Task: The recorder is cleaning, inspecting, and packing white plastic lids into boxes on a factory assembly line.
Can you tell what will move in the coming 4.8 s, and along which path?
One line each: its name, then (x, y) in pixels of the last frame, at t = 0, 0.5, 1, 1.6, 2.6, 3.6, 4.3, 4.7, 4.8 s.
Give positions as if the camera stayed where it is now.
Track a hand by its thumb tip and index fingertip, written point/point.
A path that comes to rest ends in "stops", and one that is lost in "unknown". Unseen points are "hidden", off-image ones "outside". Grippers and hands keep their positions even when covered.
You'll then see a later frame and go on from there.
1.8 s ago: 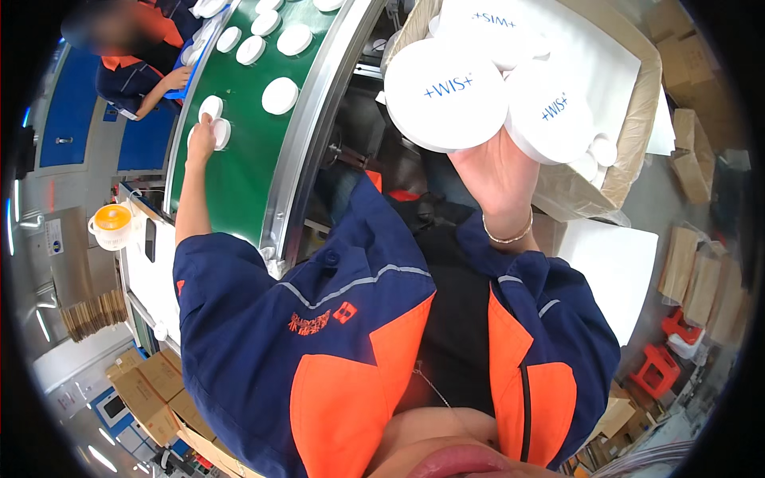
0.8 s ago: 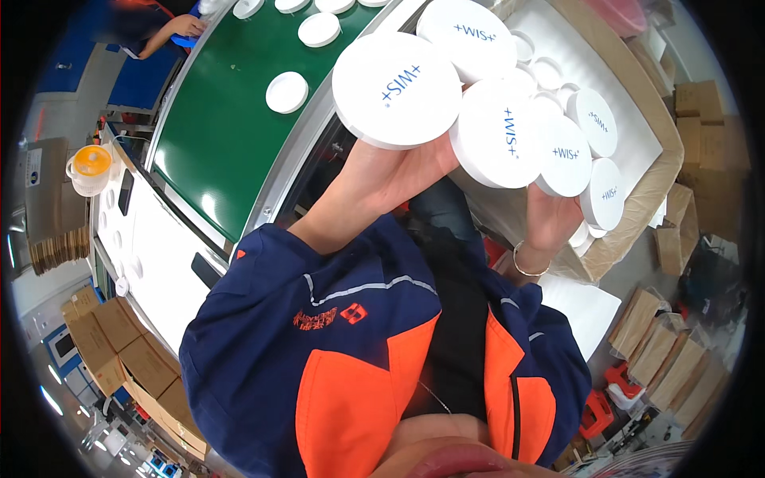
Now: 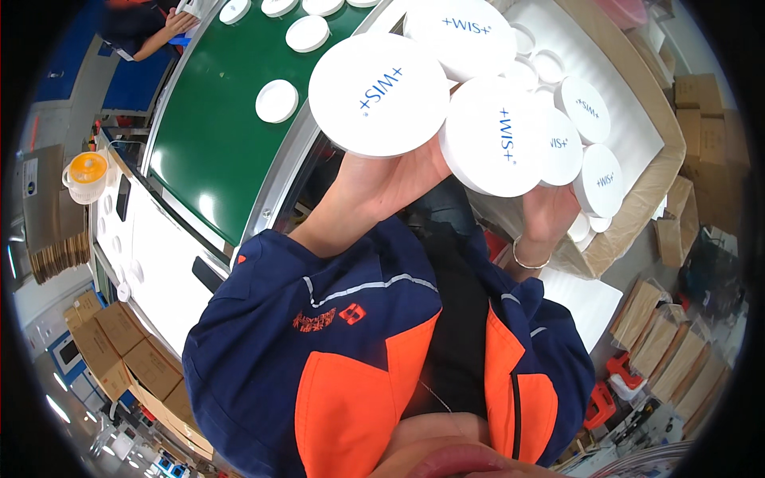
bunch of three white plastic lids: (578, 146) (575, 149) (607, 130) (584, 133) (591, 159) stops
bunch of white plastic lids: (446, 88) (458, 97) (453, 100) (429, 109) (564, 100) (608, 167) (611, 176) stops
white plastic lid with blue logo: hidden hidden hidden hidden (405, 112) (396, 122) (436, 140) (463, 150) (465, 152)
left hand: (391, 91)/(453, 66) (369, 103)/(444, 77) (348, 97)/(414, 73) (372, 108)/(440, 86) (427, 102)/(443, 96) (409, 105)/(450, 109) (446, 133)/(473, 113) (463, 177)/(460, 74) (477, 199)/(463, 76)
right hand: (598, 171)/(579, 128) (596, 178)/(581, 136) (592, 141)/(601, 128) (579, 139)/(586, 124) (585, 105)/(578, 96) (606, 152)/(606, 150) (480, 168)/(454, 164) (512, 176)/(490, 173) (515, 184)/(489, 180)

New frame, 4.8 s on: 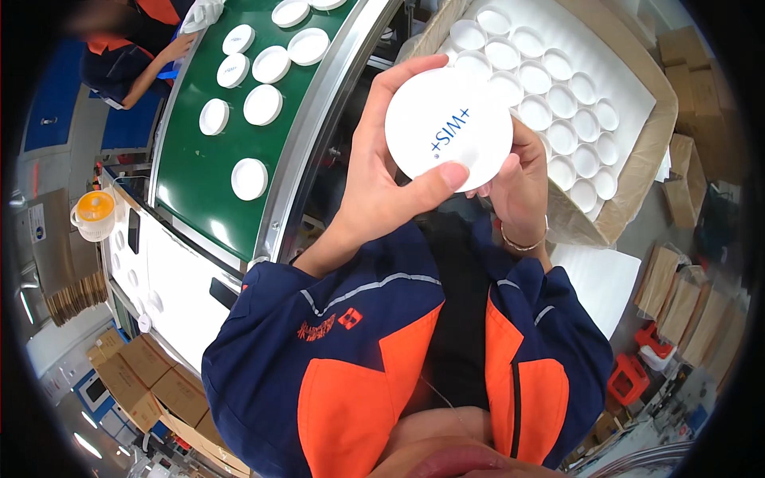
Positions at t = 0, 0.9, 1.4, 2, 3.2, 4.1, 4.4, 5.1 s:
white plastic lid with blue logo: (448, 129) (463, 145) (460, 144) (459, 138) (462, 153) (468, 162) (463, 155) (468, 151)
left hand: (465, 170)/(434, 59) (489, 239)/(438, 65) (486, 216)/(430, 61) (476, 198)/(447, 75) (480, 215)/(448, 90) (490, 232)/(444, 92) (483, 226)/(453, 97) (266, 160)/(243, 134)
right hand: (504, 153)/(479, 155) (536, 161)/(464, 123) (544, 163)/(472, 120) (500, 108)/(454, 127) (506, 121)/(455, 122) (541, 165)/(455, 140) (503, 109)/(455, 111) (537, 117)/(458, 122)

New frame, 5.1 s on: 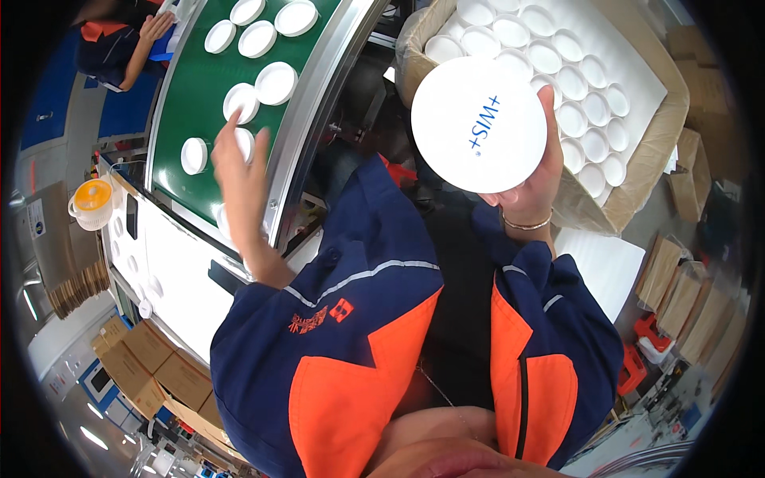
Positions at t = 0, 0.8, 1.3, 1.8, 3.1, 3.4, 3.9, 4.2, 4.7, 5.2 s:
white plastic lid with blue logo: (479, 124) (482, 115) (482, 109) (488, 108) (492, 103) (497, 102) (497, 110) (543, 105) hidden hidden
bunch of four white plastic lids: (227, 154) (227, 154) (232, 157) (217, 156) (218, 175) (224, 167) (220, 160) (205, 153) (189, 181) (384, 18)
left hand: (263, 136)/(239, 110) (220, 185)/(217, 175) (243, 172)/(238, 151) (228, 155)/(220, 143) (234, 169)/(233, 143) (232, 175)/(235, 146) (222, 161)/(222, 128) (218, 162)/(215, 139) (213, 171)/(211, 151) (324, 42)/(372, 4)
right hand: (553, 93)/(470, 93) (558, 93)/(481, 79) (556, 88)/(489, 86) (558, 90)/(495, 87) (568, 87)/(511, 93) (567, 86)/(515, 90) (552, 89)/(513, 102) (589, 152)/(564, 85) (614, 5)/(614, 1) (540, 81)/(539, 63)

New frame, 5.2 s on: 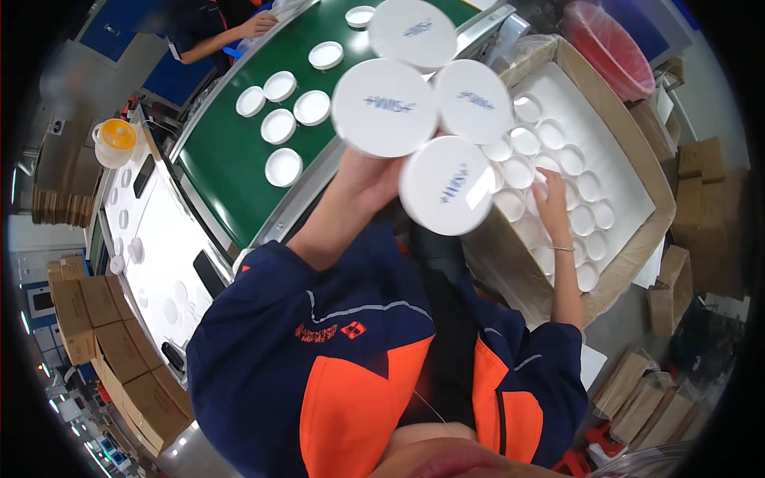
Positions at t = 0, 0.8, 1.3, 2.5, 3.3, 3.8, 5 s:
bunch of four white plastic lids: (428, 110) (555, 138) (571, 143) (569, 152) (567, 150) (580, 100) (560, 94)
bunch of four white plastic lids: (281, 124) (281, 124) (281, 124) (281, 124) (281, 124) (281, 124) (245, 177)
left hand: (381, 110)/(423, 94) (525, 114)/(564, 128) (547, 130)/(573, 129) (533, 126)/(575, 142) (533, 129)/(567, 129) (574, 104)/(592, 106) (251, 203)/(250, 174)
right hand: (537, 186)/(541, 170) (522, 199)/(523, 191) (523, 199)/(524, 181) (525, 207)/(525, 189) (519, 200)/(517, 186) (513, 195)/(516, 188) (518, 200)/(514, 188)

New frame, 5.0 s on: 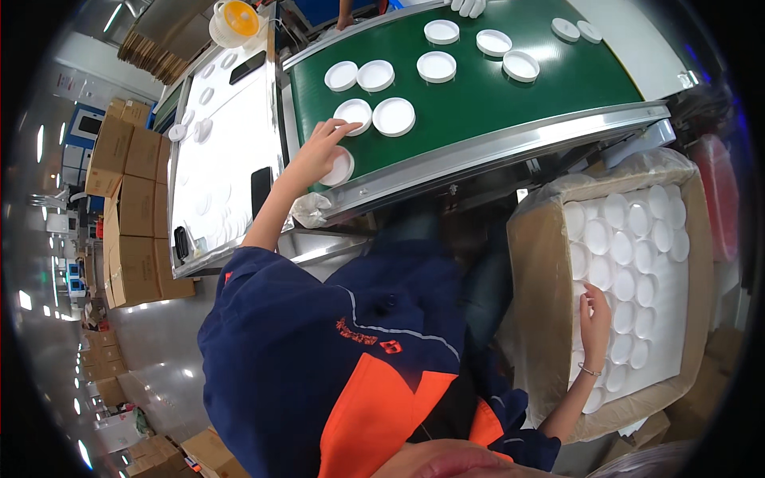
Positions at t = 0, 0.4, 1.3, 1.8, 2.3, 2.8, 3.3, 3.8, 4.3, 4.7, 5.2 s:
bunch of four white plastic lids: (356, 124) (361, 132) (331, 92) (477, 88) (680, 319) (673, 310) (692, 313) (680, 307) (664, 337) (635, 366) (635, 358)
left hand: (347, 152)/(363, 124) (363, 143)/(369, 135) (320, 101)/(328, 85) (436, 95)/(449, 72) (638, 246)/(653, 277) (654, 266)/(664, 260) (694, 300)/(706, 293) (674, 304)/(680, 314) (660, 358)/(664, 349) (625, 385)/(631, 381) (627, 374)/(638, 365)
right hand: (586, 299)/(589, 285) (589, 300)/(590, 287) (588, 300)/(590, 289) (585, 300)/(589, 289) (586, 304)/(592, 289) (579, 305)/(589, 290) (570, 290)/(576, 286) (567, 285)/(572, 278) (574, 283)/(579, 276) (578, 284)/(581, 269) (574, 285)/(576, 269)

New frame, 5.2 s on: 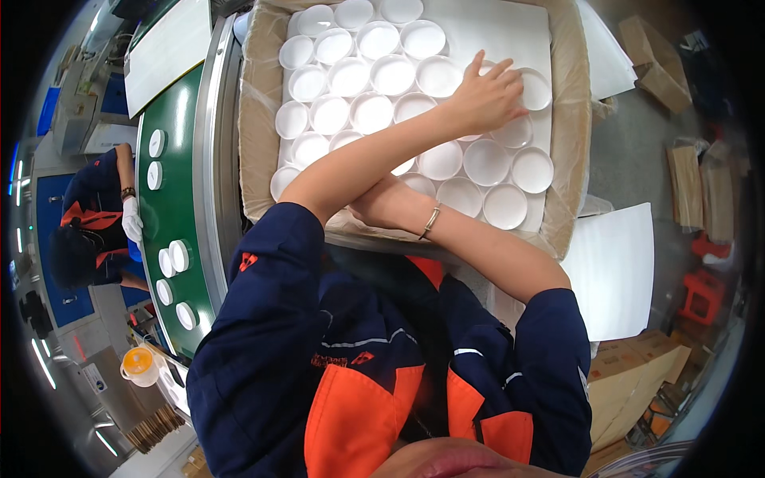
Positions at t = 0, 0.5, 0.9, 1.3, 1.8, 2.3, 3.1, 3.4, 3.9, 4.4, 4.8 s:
bunch of four white plastic lids: (497, 93) (403, 59) stops
bunch of four white plastic lids: (174, 282) (174, 282) (174, 282) (172, 370) (164, 346) (167, 318) hidden hidden (314, 114) (503, 8) (492, 27)
left hand: (520, 106)/(514, 85) (413, 101)/(401, 65) (216, 355)/(197, 338) (207, 340)/(196, 333) (186, 314)/(172, 310) (186, 298)/(179, 282) unknown
right hand: (353, 199)/(340, 189) (367, 197)/(361, 186) (371, 185)/(362, 176) (370, 186)/(360, 176) (369, 185)/(359, 177) (367, 187)/(359, 177) (359, 197)/(353, 187) (364, 197)/(360, 184) (344, 203)/(336, 187) (349, 202)/(345, 197) (342, 200)/(335, 197)

